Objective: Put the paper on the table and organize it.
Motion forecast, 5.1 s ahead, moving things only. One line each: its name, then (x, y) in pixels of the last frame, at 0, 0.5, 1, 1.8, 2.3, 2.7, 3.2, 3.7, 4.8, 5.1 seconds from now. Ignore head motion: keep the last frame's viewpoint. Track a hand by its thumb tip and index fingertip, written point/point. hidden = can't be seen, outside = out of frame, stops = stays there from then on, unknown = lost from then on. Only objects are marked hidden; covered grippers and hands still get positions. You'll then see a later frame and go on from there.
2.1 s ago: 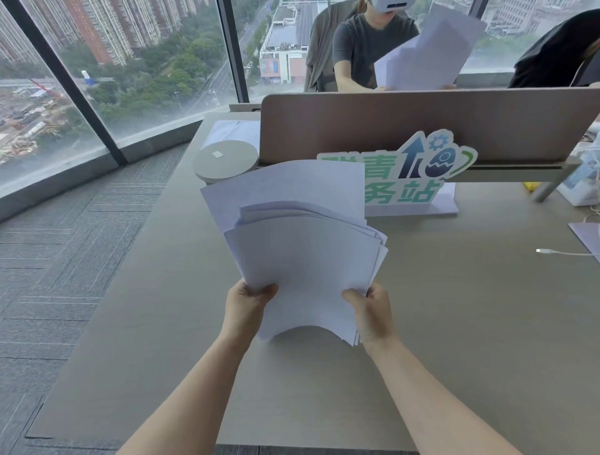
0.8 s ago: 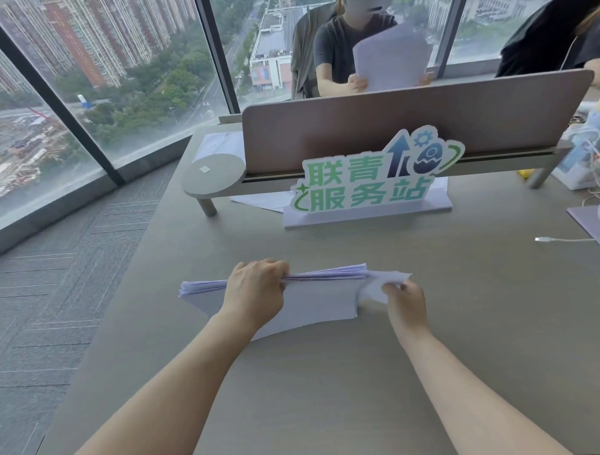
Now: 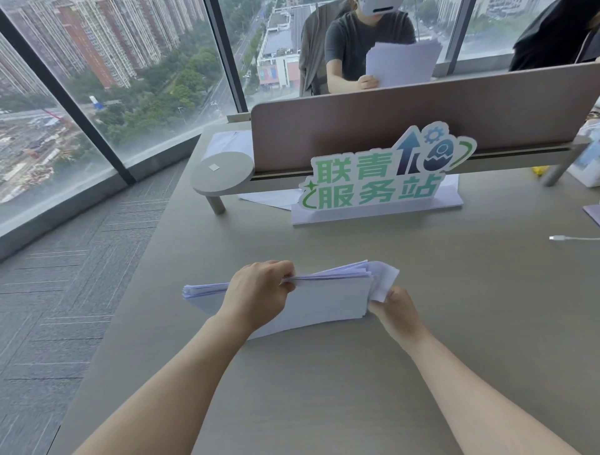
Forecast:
stack of white paper: (298, 300) (296, 303) (312, 302) (315, 277) (316, 280) (314, 280) (315, 281) (315, 283) (318, 286) (319, 291)
left hand: (288, 278)/(288, 281) (295, 279)/(295, 279) (235, 278)/(233, 267) (246, 271)/(242, 258) (240, 255)/(247, 262) (242, 256)/(241, 257) (224, 252)/(237, 247) (261, 301)/(234, 253) (250, 282)/(250, 268) (243, 268)/(248, 275)
right hand: (368, 301)/(361, 305) (346, 299)/(341, 290) (370, 291)/(368, 283) (372, 278)/(373, 266) (392, 243)/(383, 271) (390, 251)/(373, 257) (370, 267)/(375, 249) (369, 279)/(365, 273) (395, 267)/(383, 265) (399, 257)/(384, 268)

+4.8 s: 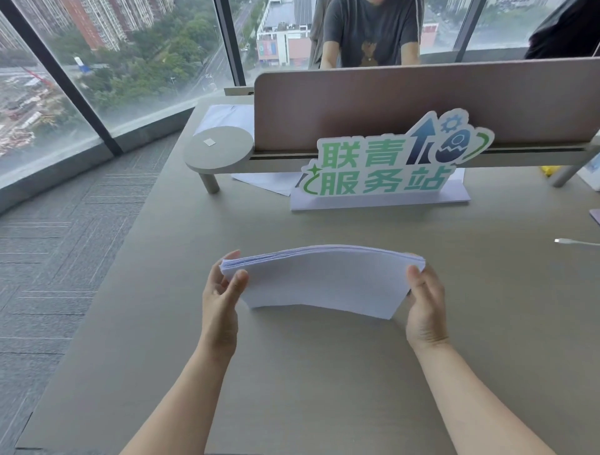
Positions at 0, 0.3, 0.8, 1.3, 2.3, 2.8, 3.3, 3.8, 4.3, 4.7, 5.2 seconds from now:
stack of white paper: (322, 280) (322, 285) (323, 285) (324, 284) (309, 295) (292, 288) (290, 272) (268, 284) (217, 286) (194, 282) (194, 271)
left hand: (247, 271)/(247, 256) (240, 256)/(245, 264) (246, 262)/(247, 257) (260, 289)/(253, 266) (256, 308)/(254, 307) (258, 324)/(251, 315) (225, 299)/(207, 268) (234, 288)/(235, 283) (182, 283)/(183, 280) (156, 296)/(156, 287) (145, 312)/(148, 310)
right hand: (407, 264)/(393, 260) (412, 254)/(395, 264) (384, 272)/(383, 264) (380, 287)/(378, 285) (370, 290)/(369, 288) (331, 286)/(330, 275) (321, 271)/(316, 267) (299, 274)/(293, 271) (258, 303)/(258, 294) (232, 293)/(237, 301) (229, 279)/(227, 283)

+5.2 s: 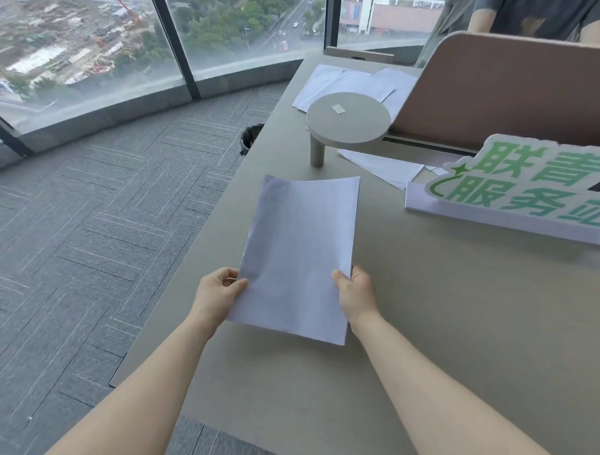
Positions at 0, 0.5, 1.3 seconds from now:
left hand: (244, 284)/(248, 284) (242, 272)/(244, 269) (235, 266)/(235, 264)
right hand: (336, 273)/(331, 276) (324, 262)/(322, 261) (338, 274)/(339, 275)

